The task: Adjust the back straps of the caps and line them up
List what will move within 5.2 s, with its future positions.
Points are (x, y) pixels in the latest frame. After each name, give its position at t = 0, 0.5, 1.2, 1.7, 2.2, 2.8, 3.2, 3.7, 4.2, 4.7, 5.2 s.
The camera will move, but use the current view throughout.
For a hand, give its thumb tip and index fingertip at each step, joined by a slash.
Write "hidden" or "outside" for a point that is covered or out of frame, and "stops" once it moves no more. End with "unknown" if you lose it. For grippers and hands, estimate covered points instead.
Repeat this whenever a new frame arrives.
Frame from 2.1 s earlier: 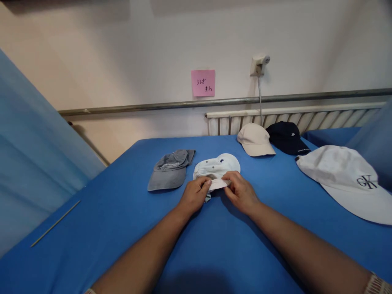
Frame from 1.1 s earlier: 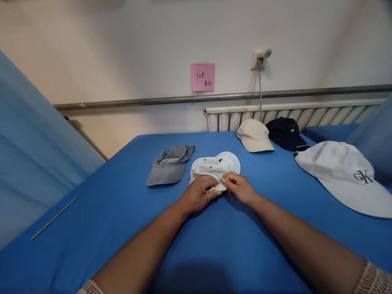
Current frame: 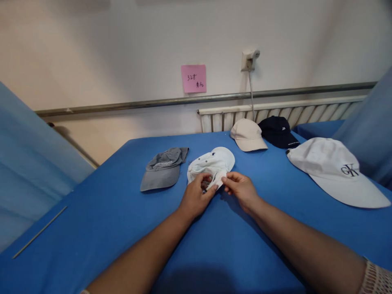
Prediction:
left hand: (216, 187)/(214, 179) (213, 180)/(214, 176) (217, 187)/(217, 186) (220, 194)/(222, 195) (217, 191)/(216, 183) (217, 186)/(216, 191) (216, 184)/(214, 192) (213, 187)/(210, 195) (214, 185)/(214, 191) (215, 185)/(212, 194) (215, 187)/(212, 187)
right hand: (221, 178)/(223, 181) (220, 180)/(223, 183) (217, 183)/(222, 188) (218, 181)/(220, 187) (217, 186)/(220, 184) (221, 185)/(226, 186) (219, 183)/(227, 184) (218, 184)/(222, 188) (218, 187)/(221, 191) (218, 187)/(222, 191) (218, 184)/(221, 186)

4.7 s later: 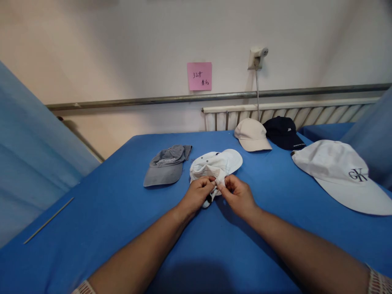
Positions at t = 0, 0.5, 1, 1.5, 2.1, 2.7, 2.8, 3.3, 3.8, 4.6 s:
left hand: (218, 183)/(214, 192) (217, 186)/(214, 185) (216, 187)/(215, 187) (216, 188)/(216, 189) (220, 185)/(217, 185) (216, 186)/(219, 180) (212, 183)/(215, 178) (212, 183)/(214, 182) (212, 187)/(211, 176) (213, 179)/(211, 187)
right hand: (220, 186)/(224, 190) (220, 183)/(223, 185) (221, 182)/(226, 186) (221, 185)/(225, 188) (221, 183)/(225, 187) (223, 183)/(226, 177) (223, 185)/(221, 175) (221, 183)/(219, 185) (225, 179)/(224, 180) (222, 183)/(222, 181)

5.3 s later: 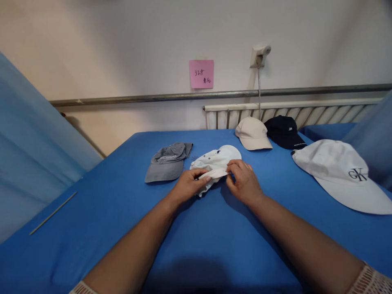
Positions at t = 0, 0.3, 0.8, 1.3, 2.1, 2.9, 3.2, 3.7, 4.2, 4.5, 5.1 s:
pale blue-white cap with small dark logo: (215, 163) (214, 164) (218, 165) (220, 166) (218, 174) (220, 184) (222, 186) (218, 183) (218, 183) (215, 177) (211, 185)
left hand: (212, 177)/(213, 176) (213, 183)/(216, 179) (210, 183)/(215, 181) (217, 191)/(222, 191) (206, 176)/(204, 174) (211, 185)/(210, 177) (213, 191)/(213, 192) (198, 174)/(199, 174) (200, 179)/(202, 180) (192, 169)/(193, 169) (192, 168)/(191, 168)
right hand: (230, 177)/(226, 174) (226, 184)/(221, 174) (231, 180)/(225, 172) (234, 182)/(223, 165) (224, 190)/(219, 190) (233, 169)/(234, 174) (231, 172)/(231, 176) (233, 171)/(234, 174) (233, 172)/(234, 174) (234, 173)/(236, 177) (231, 184)/(227, 177)

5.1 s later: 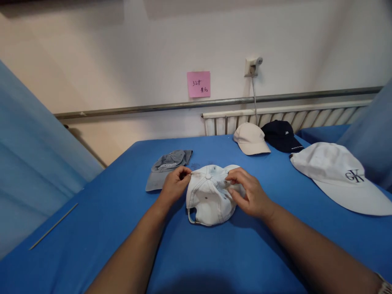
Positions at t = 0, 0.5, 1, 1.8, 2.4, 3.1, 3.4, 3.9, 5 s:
pale blue-white cap with small dark logo: (211, 192) (212, 192) (210, 193) (210, 199) (210, 200) (210, 198) (209, 198) (210, 196) (220, 180)
left hand: (193, 175)/(192, 175) (193, 175)/(192, 175) (189, 170)/(189, 169) (195, 184)/(198, 177) (195, 183)/(198, 175) (191, 179)/(195, 172) (192, 179)/(196, 172) (190, 176)/(193, 169) (205, 183)/(201, 178)
right hand: (231, 190)/(226, 183) (234, 179)/(232, 180) (232, 181)/(231, 182) (234, 178)/(232, 182) (227, 186)/(226, 188) (233, 183)/(233, 186) (228, 193)/(226, 189) (233, 183)/(233, 186) (241, 172)/(241, 174)

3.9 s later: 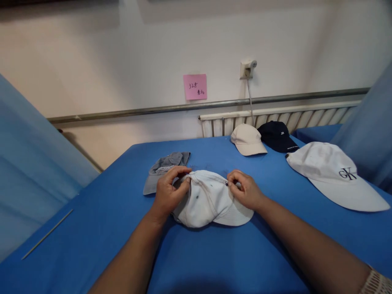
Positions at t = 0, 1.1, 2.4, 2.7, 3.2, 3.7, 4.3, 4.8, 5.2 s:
pale blue-white cap with small dark logo: (209, 198) (218, 182) (265, 169) (266, 170) (278, 161) (274, 164) (284, 177) stops
gray cap with white lettering: (164, 167) (164, 167) (164, 167) (164, 167) (164, 167) (164, 167) (164, 167) (162, 170) (186, 162)
left hand: (188, 179)/(191, 172) (203, 185)/(200, 181) (244, 161)/(245, 162) (252, 158)/(252, 159) (258, 154)/(258, 153) (255, 156)/(255, 156) (204, 178)/(207, 175) (180, 175)/(172, 171) (190, 177)/(191, 168)
right hand: (231, 185)/(231, 187) (239, 173)/(239, 176) (285, 171)/(287, 172) (278, 172)/(279, 175) (293, 165)/(294, 166) (287, 167)/(290, 168) (231, 192)/(230, 195) (216, 201)/(214, 205) (226, 182)/(225, 176)

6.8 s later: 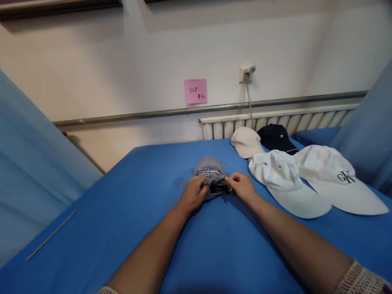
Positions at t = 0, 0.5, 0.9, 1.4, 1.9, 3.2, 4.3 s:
left hand: (212, 186)/(214, 183) (207, 184)/(209, 177) (226, 201)/(226, 191) (225, 203)/(225, 196) (217, 190)/(216, 185) (210, 196)/(215, 195) (214, 185)/(211, 188)
right hand: (224, 178)/(230, 185) (222, 186)/(228, 189) (223, 187)/(225, 189) (223, 189)/(222, 189) (220, 192)/(214, 182) (221, 183)/(224, 181) (217, 194)/(218, 189)

